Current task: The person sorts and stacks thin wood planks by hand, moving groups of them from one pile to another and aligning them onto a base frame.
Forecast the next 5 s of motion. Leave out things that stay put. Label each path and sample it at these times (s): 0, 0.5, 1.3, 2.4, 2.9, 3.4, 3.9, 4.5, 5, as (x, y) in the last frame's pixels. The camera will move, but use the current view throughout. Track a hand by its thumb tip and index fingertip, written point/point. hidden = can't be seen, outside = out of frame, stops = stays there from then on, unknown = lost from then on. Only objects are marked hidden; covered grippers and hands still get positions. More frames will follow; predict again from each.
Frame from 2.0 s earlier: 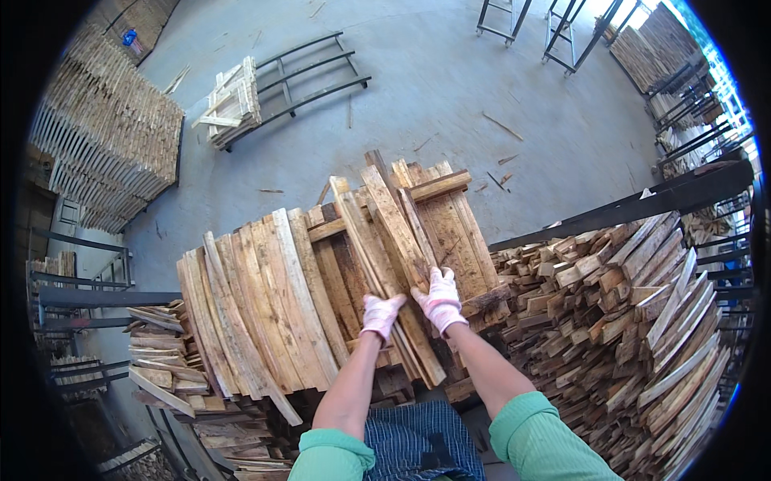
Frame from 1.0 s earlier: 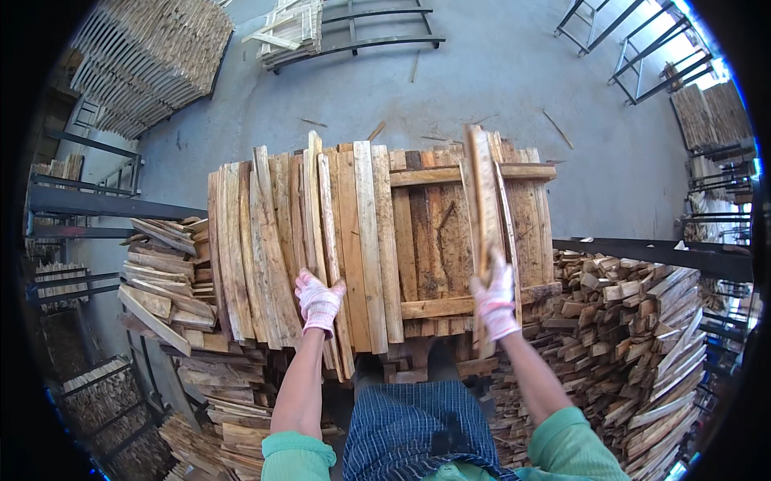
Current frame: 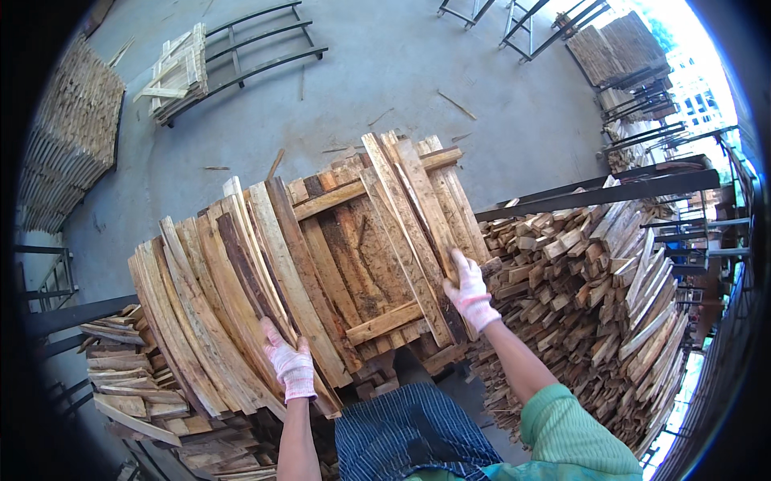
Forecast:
bunch of thin wood planks: (267, 289) (268, 304) (270, 298) hidden hidden hidden hidden hidden hidden
long yellowish plank: hidden hidden hidden (262, 293) (262, 293) (262, 293) (277, 305) (196, 254) (205, 246)
knotty tan plank: (434, 228) (445, 239) (327, 270) (324, 272) (324, 272) (324, 272) (324, 272) hidden hidden
long curved pale plank: (207, 319) (207, 319) (207, 319) (207, 319) (222, 336) (218, 334) (215, 340) (248, 421) (292, 423)
plank with dark end: (410, 238) (410, 238) (410, 238) (390, 233) (336, 250) (211, 326) (208, 344) (250, 425) (293, 427)
left hand: (302, 342)/(260, 320) (290, 338)/(253, 323) (288, 317)/(253, 302) (327, 312)/(304, 298) (251, 353)/(224, 347) (212, 348)/(201, 340) (218, 320)/(192, 305) (265, 415)/(271, 409) (300, 415)/(302, 413)
right hand: (450, 283)/(454, 250) (447, 279)/(455, 242) (336, 304)/(334, 276) (387, 257)/(395, 220) (344, 268)/(352, 230) (233, 348)/(225, 321) (275, 304)/(280, 263) (199, 259)/(179, 257) (227, 246)/(202, 246)

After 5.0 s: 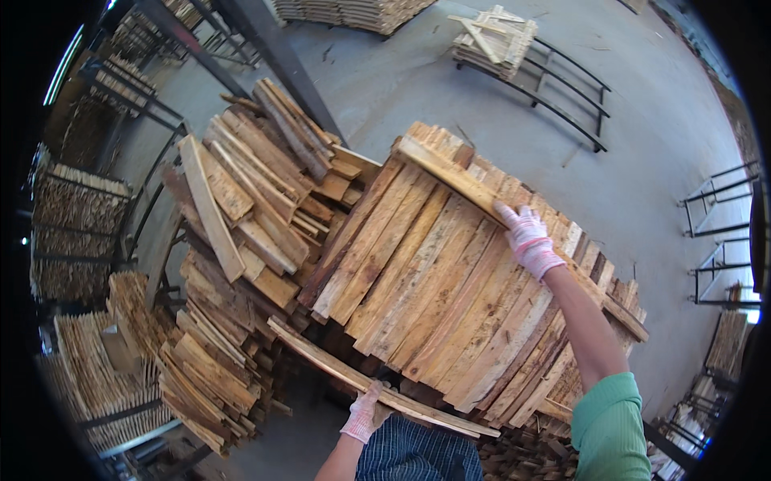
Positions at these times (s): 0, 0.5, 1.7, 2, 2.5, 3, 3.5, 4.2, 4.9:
long yellowish plank: (494, 204) (493, 189) (516, 208) stops
long curved pale plank: (373, 388) (389, 378) (428, 395) (391, 410) (415, 335) (480, 373) hidden hidden hidden
plank with dark end: (373, 393) (390, 383) (427, 395) (394, 405) (420, 335) hidden hidden hidden hidden
left hand: (379, 386)/(377, 383) (392, 370)/(395, 363) (435, 390)/(441, 383) (422, 407)/(425, 403) (396, 350)/(403, 324) (368, 317)/(380, 295) (502, 452)/(520, 434) unknown
right hand: (516, 231)/(499, 204) (518, 219)/(501, 193) (571, 341)/(590, 331) (474, 443)/(474, 418) (481, 376)/(456, 358) (458, 375)/(454, 354) outside unknown

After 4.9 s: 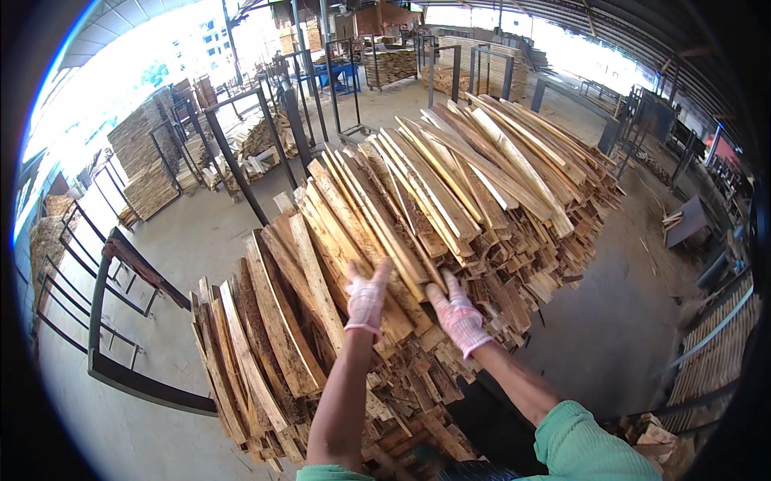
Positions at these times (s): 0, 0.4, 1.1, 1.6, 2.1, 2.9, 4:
bundle of mixed wood planks: (376, 234) (372, 238) (361, 253) (358, 343) (359, 391) outside hidden
left hand: (390, 259)/(342, 263) (374, 261)/(329, 273) (354, 291)/(342, 294) (369, 393)/(351, 384) (371, 458)/(337, 429) outside unknown
right hand: (427, 283)/(445, 268) (399, 277)/(432, 264) (365, 271)/(358, 271) (396, 374)/(399, 365) (401, 424)/(391, 406) outside outside

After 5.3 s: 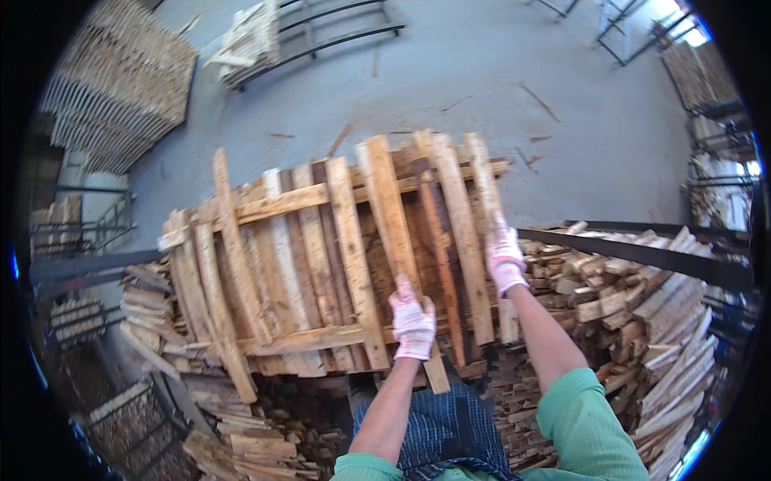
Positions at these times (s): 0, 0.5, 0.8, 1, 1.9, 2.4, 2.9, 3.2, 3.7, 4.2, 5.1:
long whitish plank: (400, 271) (313, 267) (313, 267) (313, 267) (313, 267) (313, 267) (313, 267) (313, 267) (313, 267) (313, 267) hidden
pale greyish planks: (494, 234) (430, 245) (412, 251) (412, 251) (412, 251) (412, 251) (412, 251) (412, 251) (412, 251) (412, 251) hidden
orange-brown plank: (392, 222) (286, 226) (251, 228) (247, 228) (459, 238) (467, 253) (459, 252) (459, 252) (459, 252) (459, 252) hidden
narrow tan plank: (239, 247) (239, 247) (231, 226) (227, 229) (442, 247) (438, 254) (438, 254) (438, 254) (438, 254) (438, 254) hidden
pair of light and dark planks: (217, 307) (217, 307) (217, 307) (217, 307) (224, 296) (254, 300) (500, 254) (481, 250) (491, 245) (495, 243) hidden
left hand: (431, 300)/(402, 274) (309, 317)/(282, 293) (275, 291)/(253, 272) (279, 293)/(254, 272) (243, 314)/(203, 301) (283, 321)/(254, 309) (481, 299)/(446, 258) (436, 308)/(408, 273) (436, 309)/(406, 269) (437, 309)/(409, 271) (558, 383)/(572, 358)
right hand: (498, 238)/(496, 216) (433, 258)/(430, 229) (343, 282)/(331, 257) (278, 282)/(289, 251) (458, 270)/(478, 236) (468, 281)/(475, 260) (483, 250)/(521, 210) (465, 245)/(496, 209) (477, 234)/(508, 207) (493, 216)/(513, 207) (419, 432)/(410, 424)

